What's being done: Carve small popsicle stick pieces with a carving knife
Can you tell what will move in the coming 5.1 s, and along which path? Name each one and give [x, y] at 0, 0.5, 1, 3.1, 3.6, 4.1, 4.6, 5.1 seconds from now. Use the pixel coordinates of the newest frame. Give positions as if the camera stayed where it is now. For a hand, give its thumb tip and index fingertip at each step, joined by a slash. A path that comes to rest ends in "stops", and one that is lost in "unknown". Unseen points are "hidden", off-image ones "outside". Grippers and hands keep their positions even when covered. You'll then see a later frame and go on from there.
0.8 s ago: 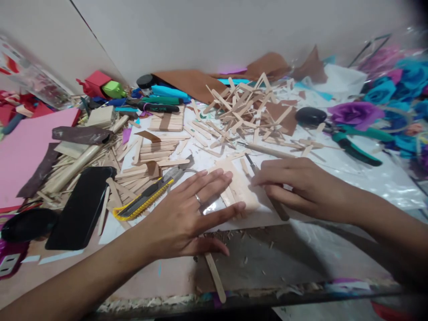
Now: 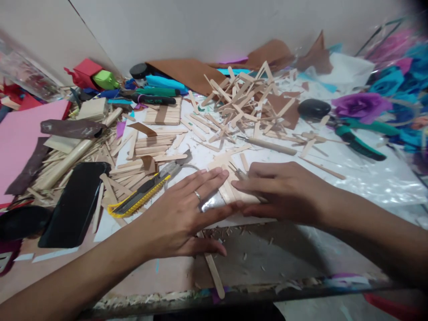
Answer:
wooden-handled carving knife: [245, 180] [245, 181] [246, 182] hidden [209, 201] hidden hidden hidden
left hand: [223, 254]/[239, 207] [226, 253]/[244, 206] [225, 255]/[244, 206] [224, 246]/[241, 208] stops
right hand: [244, 210]/[236, 192] [245, 209]/[234, 193] [246, 208]/[233, 192] [310, 59]/[279, 146] unknown

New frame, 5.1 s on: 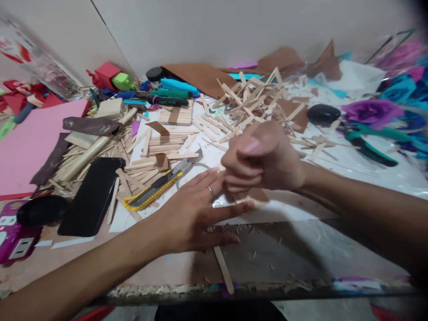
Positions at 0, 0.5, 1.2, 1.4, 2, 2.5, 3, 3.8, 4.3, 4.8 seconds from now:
wooden-handled carving knife: hidden hidden hidden hidden hidden hidden [266, 145] [260, 170] [261, 164] [260, 158]

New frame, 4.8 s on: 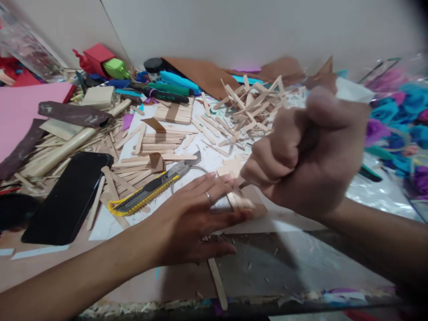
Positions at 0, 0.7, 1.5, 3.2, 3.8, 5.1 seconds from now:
wooden-handled carving knife: [279, 171] [280, 160] [262, 173] hidden [284, 166] [298, 120]

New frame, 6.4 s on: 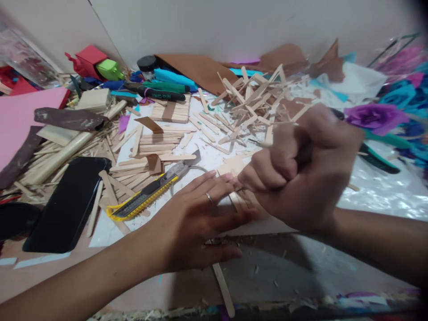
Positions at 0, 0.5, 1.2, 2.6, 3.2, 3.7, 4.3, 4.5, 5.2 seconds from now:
wooden-handled carving knife: [301, 155] [261, 172] [298, 153] hidden [256, 179] [229, 193] [222, 179] [222, 177] hidden
left hand: [238, 249]/[257, 214] [237, 247]/[257, 215] [240, 251]/[258, 214] [242, 253]/[253, 217] [239, 261]/[255, 218] [238, 247]/[246, 216] [239, 245]/[240, 214] [239, 249]/[242, 211] [238, 253]/[250, 209]
right hand: [280, 86]/[305, 171] [329, 20]/[344, 136] [278, 82]/[300, 171] unknown

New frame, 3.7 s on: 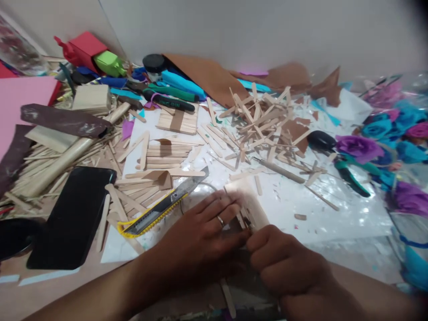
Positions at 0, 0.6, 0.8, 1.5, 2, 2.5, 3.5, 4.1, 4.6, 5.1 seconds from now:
wooden-handled carving knife: [249, 228] [242, 213] [242, 211] hidden hidden hidden [261, 216] [313, 221] [301, 225] [258, 217]
left hand: [243, 261]/[251, 233] [246, 260]/[246, 231] [245, 264]/[247, 229] [244, 267]/[256, 229] [244, 267]/[258, 231] [243, 259]/[246, 230] [247, 268]/[259, 229] [248, 268]/[259, 228] [248, 269]/[259, 226] [245, 265]/[259, 229]
right hand: [288, 296]/[307, 291] [292, 241]/[310, 260] [318, 266]/[305, 262] [299, 291]/[301, 277] [336, 276]/[321, 267] unknown

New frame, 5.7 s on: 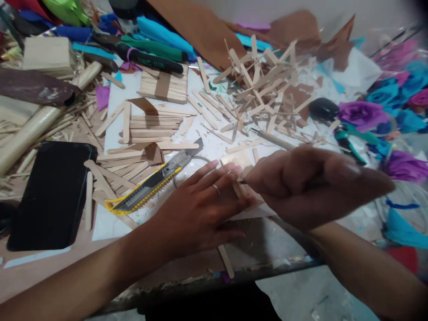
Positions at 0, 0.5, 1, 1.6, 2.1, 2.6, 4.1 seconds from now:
wooden-handled carving knife: [246, 182] [280, 181] [323, 179] [385, 167] [314, 156] [316, 151] [311, 183]
left hand: [243, 234]/[256, 197] [241, 232]/[255, 200] [243, 234]/[257, 196] [243, 234]/[255, 201] [242, 232]/[257, 201] [243, 231]/[253, 201] [232, 192]/[239, 186]

